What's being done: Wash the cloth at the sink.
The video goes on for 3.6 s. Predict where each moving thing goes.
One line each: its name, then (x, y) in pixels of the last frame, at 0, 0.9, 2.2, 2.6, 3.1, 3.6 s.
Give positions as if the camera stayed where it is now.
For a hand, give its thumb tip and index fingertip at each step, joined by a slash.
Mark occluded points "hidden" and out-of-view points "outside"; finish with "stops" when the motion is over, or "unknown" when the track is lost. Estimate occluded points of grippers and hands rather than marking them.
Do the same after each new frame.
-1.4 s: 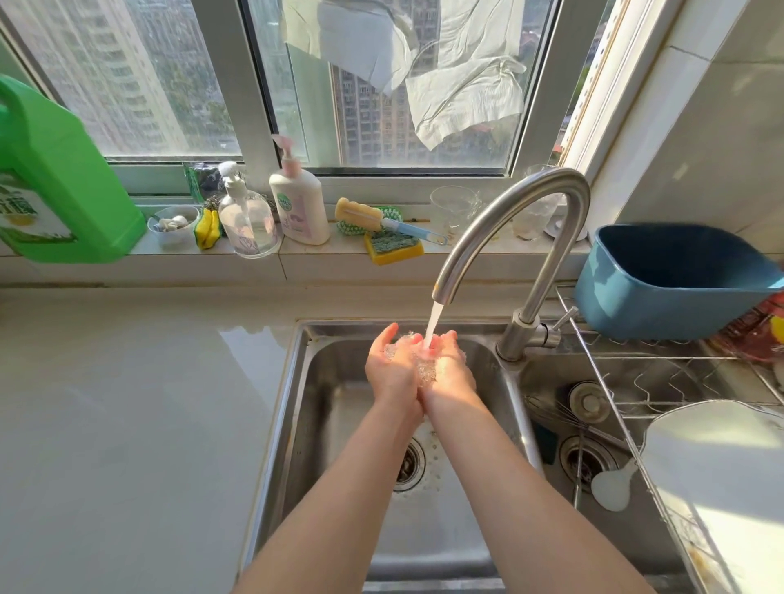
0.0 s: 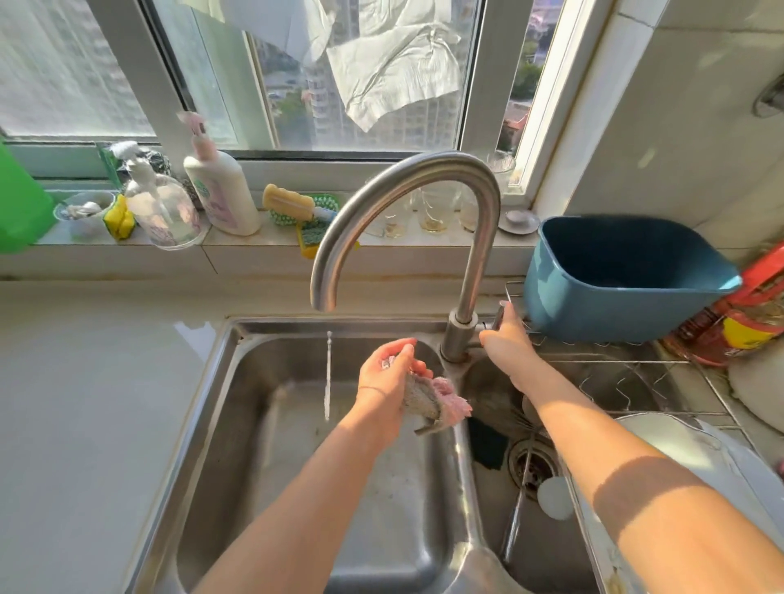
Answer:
pink dish cloth: (434, 400) (329, 445) (378, 321) (434, 240) (427, 204) (411, 205)
left hand: (410, 348)/(418, 344) (312, 402)/(341, 381) (314, 320)/(328, 303) (264, 108)/(277, 142) (346, 150)/(335, 151) (358, 212)/(370, 204)
right hand: (484, 338)/(501, 300) (304, 466)/(311, 472) (455, 253)/(437, 254) (489, 47)/(461, 111) (450, 116)/(472, 101) (444, 164)/(434, 154)

